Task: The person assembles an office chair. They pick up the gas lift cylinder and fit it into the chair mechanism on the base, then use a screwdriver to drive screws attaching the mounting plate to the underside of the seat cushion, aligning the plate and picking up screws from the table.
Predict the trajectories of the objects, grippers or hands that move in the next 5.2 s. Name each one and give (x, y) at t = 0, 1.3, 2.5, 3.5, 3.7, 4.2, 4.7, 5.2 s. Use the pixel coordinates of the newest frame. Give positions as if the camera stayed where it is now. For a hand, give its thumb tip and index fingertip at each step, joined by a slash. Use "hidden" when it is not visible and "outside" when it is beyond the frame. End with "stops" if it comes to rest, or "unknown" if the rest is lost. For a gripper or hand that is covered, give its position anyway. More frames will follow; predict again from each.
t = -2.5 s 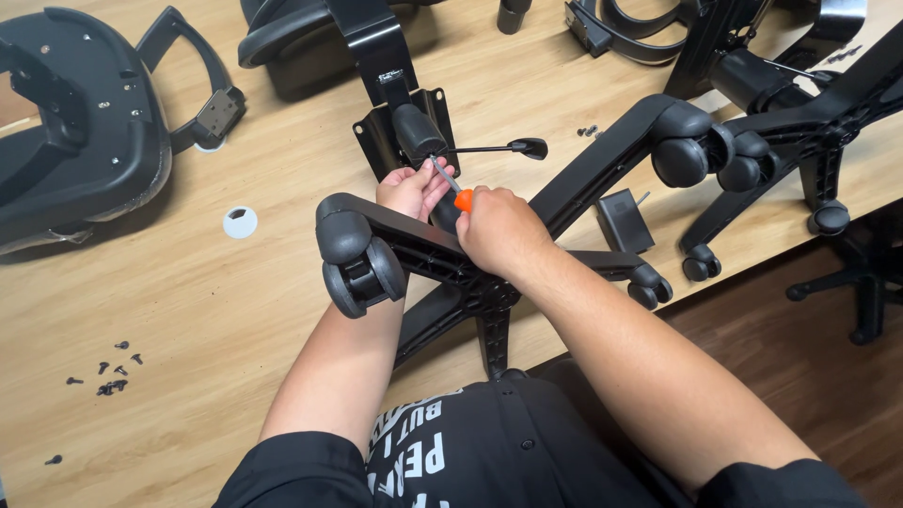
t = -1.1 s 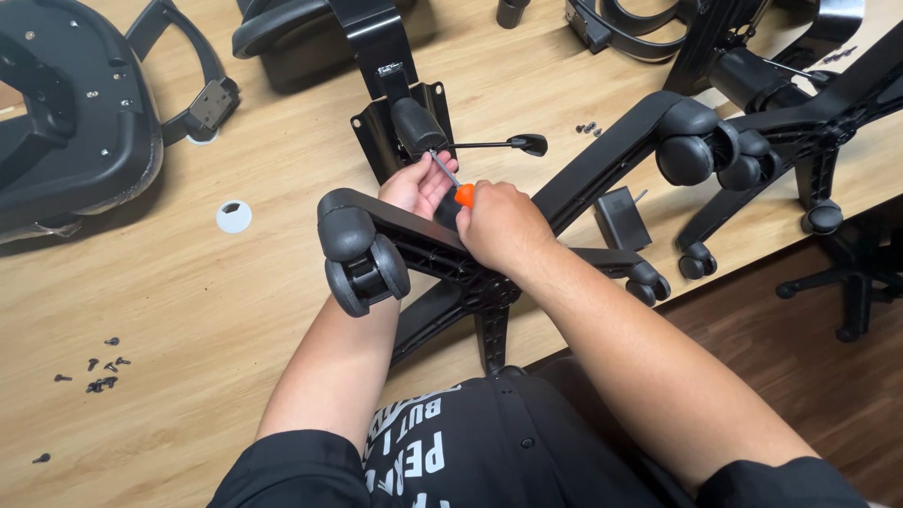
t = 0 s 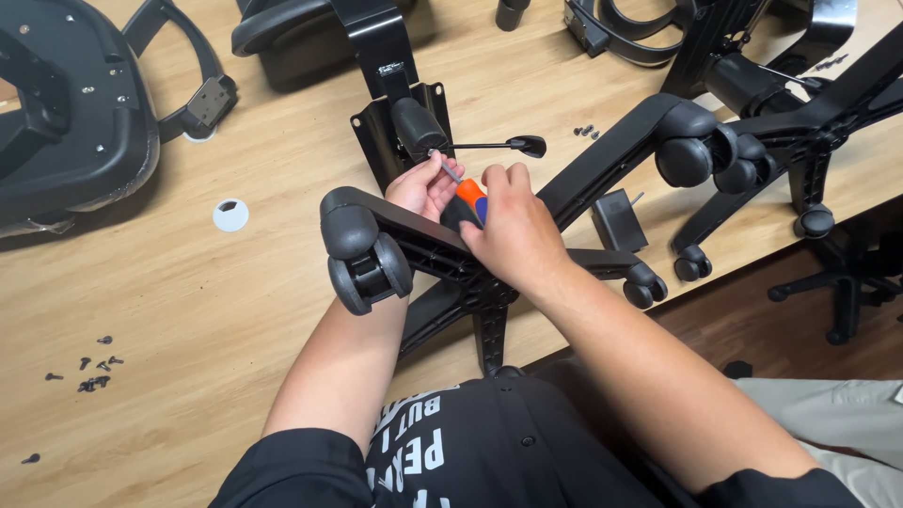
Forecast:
orange and blue screwdriver: (470, 193) (463, 197) (455, 218) (451, 209) (450, 227) (456, 210) (458, 223) (458, 205)
right hand: (465, 223)/(491, 186) (467, 224)/(484, 182) (452, 243)/(471, 215) (459, 230)/(489, 237) (457, 256)/(479, 227) (468, 229)/(497, 240) (462, 256)/(500, 211) (476, 222)/(498, 237)

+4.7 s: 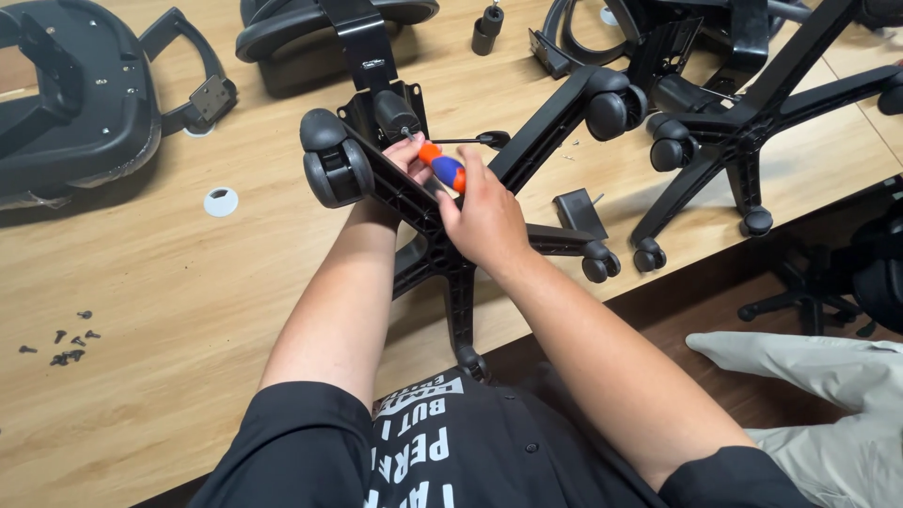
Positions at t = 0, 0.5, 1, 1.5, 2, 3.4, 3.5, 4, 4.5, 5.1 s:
right hand: (436, 186)/(470, 149) (450, 169)/(469, 189) (445, 179)/(468, 174) (444, 176)/(466, 167) (449, 171)/(470, 192) (440, 180)/(468, 191) (439, 174)/(463, 201) (441, 172)/(465, 192) (442, 176)/(469, 192) (446, 169)/(467, 207)

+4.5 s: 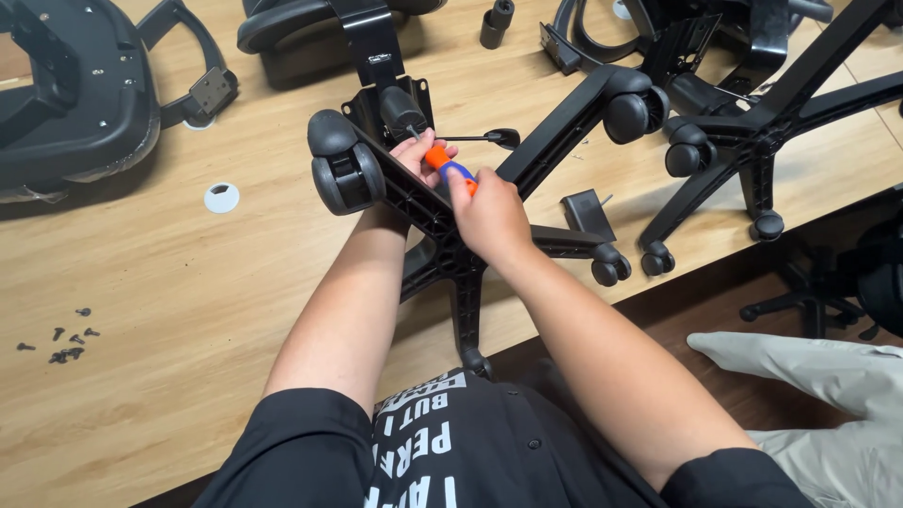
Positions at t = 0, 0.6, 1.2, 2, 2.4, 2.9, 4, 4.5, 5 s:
orange and blue screwdriver: (439, 158) (438, 157) (441, 158) (441, 163) (442, 163) (442, 168) (456, 166) stops
black wheeled chair base with mechanism: (449, 226) (449, 225) (451, 225) (449, 232) (446, 236) (446, 240) (454, 253) stops
black cylindrical tension knob: (402, 113) (402, 113) (402, 113) (408, 116) (408, 120) (408, 122) (423, 117) (424, 126) (418, 123)
left hand: (427, 131)/(431, 136) (424, 133)/(431, 135) (428, 130)/(432, 137) (405, 99)/(413, 112) (390, 110)/(413, 116) (380, 112)/(415, 119) (393, 95)/(424, 118) (401, 97)/(414, 115) (391, 110)/(415, 117)
right hand: (449, 171)/(476, 188) (453, 164)/(473, 203) (462, 167)/(463, 200) (454, 172)/(471, 183) (447, 179)/(476, 180) (450, 181)/(477, 187) (453, 194)/(489, 191) stops

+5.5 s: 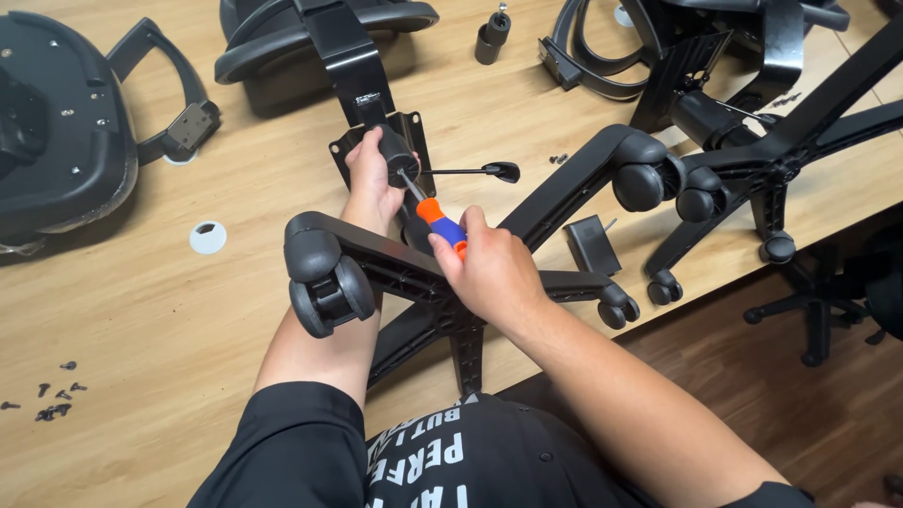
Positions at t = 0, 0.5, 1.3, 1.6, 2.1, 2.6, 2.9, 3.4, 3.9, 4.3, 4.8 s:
orange and blue screwdriver: (430, 212) (433, 208) (435, 208) (438, 205) (435, 201) (440, 205) (439, 204) (442, 197) (441, 201) (445, 204) (443, 209)
black wheeled chair base with mechanism: (442, 284) (441, 281) (445, 284) (445, 283) (447, 281) (449, 282) (453, 279) (458, 275) stops
right hand: (432, 241)/(467, 236) (434, 240)/(461, 228) (434, 233)/(484, 210) (450, 217)/(472, 200) (438, 220)/(474, 229) (440, 229)/(468, 220) (441, 210)/(467, 225) (456, 194)/(469, 220) (449, 204)/(460, 231) (452, 204)/(470, 215) (449, 205)/(463, 225)

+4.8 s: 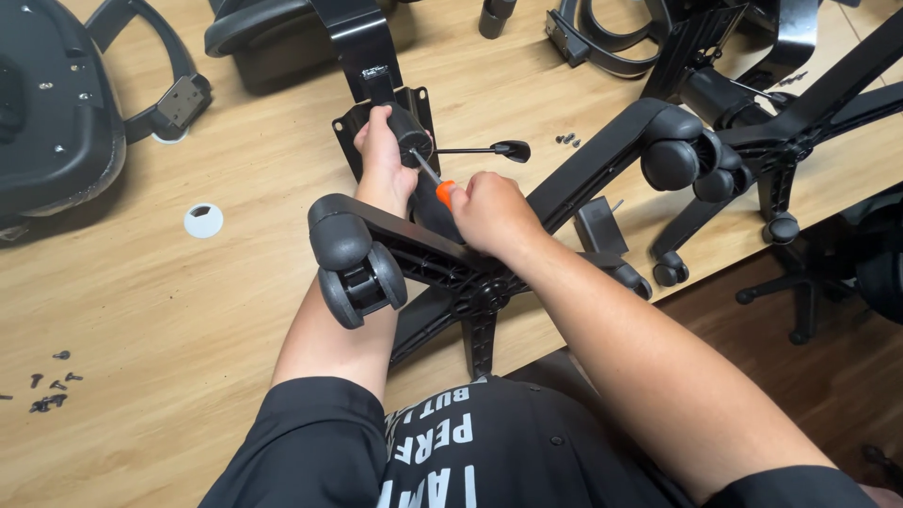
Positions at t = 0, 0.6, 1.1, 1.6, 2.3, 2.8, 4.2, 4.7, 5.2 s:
orange and blue screwdriver: (446, 192) (452, 192) (451, 202) (458, 190) (461, 186) (464, 181) (458, 187) stops
left hand: (385, 104)/(379, 116) (385, 105)/(394, 115) (385, 105)/(378, 119) (397, 112)/(385, 112) (433, 171)/(377, 110) (433, 160)/(386, 115) (436, 165)/(415, 106) stops
right hand: (453, 188)/(467, 208) (453, 209)/(472, 202) (443, 182)/(445, 206) (466, 206)/(480, 191) (467, 200)/(483, 191) (469, 196)/(486, 183) (453, 185)/(456, 198) (453, 179)/(446, 195) (452, 195)/(471, 203)

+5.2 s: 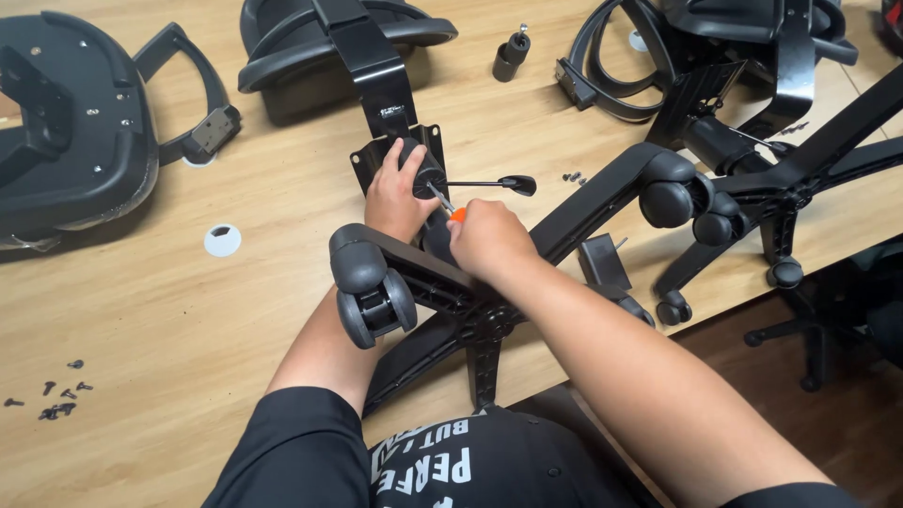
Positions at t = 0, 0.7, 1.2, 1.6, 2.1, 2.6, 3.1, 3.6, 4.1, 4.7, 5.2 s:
orange and blue screwdriver: (457, 216) (456, 227) (478, 228) (468, 232) (447, 164) (446, 154) (469, 164) (462, 154) (452, 156) (459, 155) (464, 164)
left hand: (439, 199)/(421, 146) (437, 201)/(423, 148) (437, 194)/(415, 142) (438, 206)/(363, 119) (434, 202)/(363, 116) (406, 137)/(404, 136) (407, 131)/(401, 131) stops
right hand: (452, 224)/(470, 232) (448, 225)/(458, 246) (471, 237)/(483, 233) (465, 241)/(476, 234) (420, 189)/(455, 161) (407, 174)/(448, 164) (426, 152)/(439, 172) (410, 167)/(445, 159) (409, 179)/(447, 163) (413, 170)/(451, 162) (421, 168)/(453, 171)

